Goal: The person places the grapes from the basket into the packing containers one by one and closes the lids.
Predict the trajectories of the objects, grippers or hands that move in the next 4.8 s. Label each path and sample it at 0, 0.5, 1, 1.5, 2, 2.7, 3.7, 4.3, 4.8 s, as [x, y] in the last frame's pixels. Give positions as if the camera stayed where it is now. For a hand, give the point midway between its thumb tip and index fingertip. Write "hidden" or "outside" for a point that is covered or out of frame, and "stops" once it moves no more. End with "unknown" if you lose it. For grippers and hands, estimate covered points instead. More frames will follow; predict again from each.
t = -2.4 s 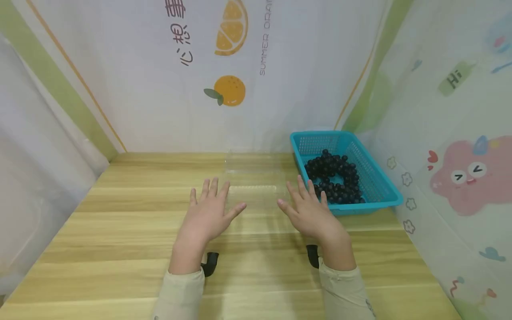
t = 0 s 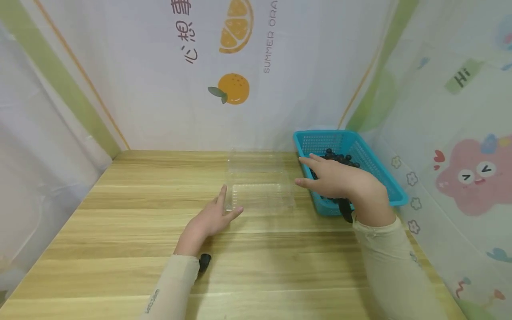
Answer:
large bunch of black grapes: [338, 160] [338, 160] [338, 160] [331, 166] stops
right hand: [293, 170] [310, 155] [324, 148] [324, 155] [324, 160] stops

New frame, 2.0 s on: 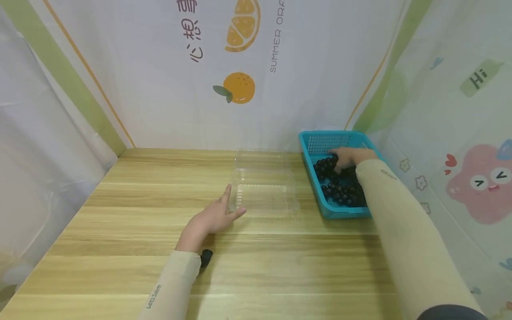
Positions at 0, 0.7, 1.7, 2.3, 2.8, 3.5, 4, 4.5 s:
large bunch of black grapes: [337, 170] [335, 171] [334, 170] [335, 170] [334, 170] [339, 168] [351, 161] [358, 151]
right hand: [330, 161] [331, 161] [332, 164] [331, 162] [331, 164] [334, 158] [347, 149] [353, 137]

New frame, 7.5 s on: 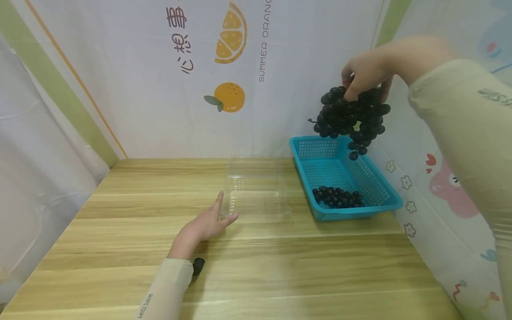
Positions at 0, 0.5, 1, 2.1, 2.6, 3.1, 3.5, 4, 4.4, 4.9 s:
large bunch of black grapes: [352, 116] [330, 126] [304, 142] [275, 175] [269, 188] [264, 193] [264, 190] [260, 187] [256, 187] [254, 191]
right hand: [344, 96] [321, 108] [295, 123] [266, 161] [260, 175] [257, 180] [256, 179] [250, 174] [245, 174] [241, 180]

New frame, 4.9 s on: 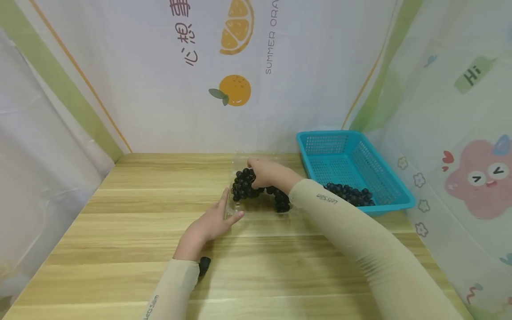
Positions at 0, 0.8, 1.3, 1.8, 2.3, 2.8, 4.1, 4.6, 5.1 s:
right hand: [246, 177] [245, 187] [247, 186] [250, 194] [253, 190] [260, 181] [272, 190] [262, 182] [243, 194]

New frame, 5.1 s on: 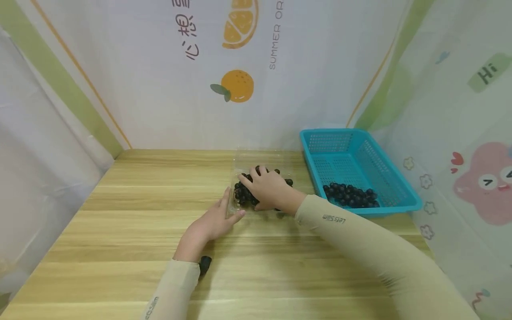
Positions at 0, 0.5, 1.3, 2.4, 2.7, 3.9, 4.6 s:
right hand: [244, 193] [243, 186] [242, 174] [245, 175] [244, 174] [316, 162] [325, 183]

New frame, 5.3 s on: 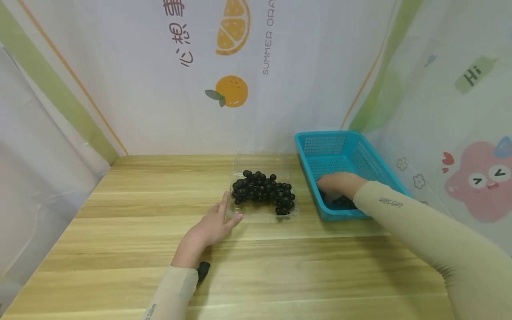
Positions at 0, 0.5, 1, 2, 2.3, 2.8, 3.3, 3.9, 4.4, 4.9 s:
small bunch of dark purple grapes: [342, 201] [344, 199] [349, 194] [349, 183] [347, 176] [339, 165] [321, 165] [301, 178] [290, 185] [277, 192]
right hand: [322, 199] [326, 195] [339, 186] [346, 168] [347, 158] [341, 145] [321, 144] [299, 158] [290, 166] [270, 177]

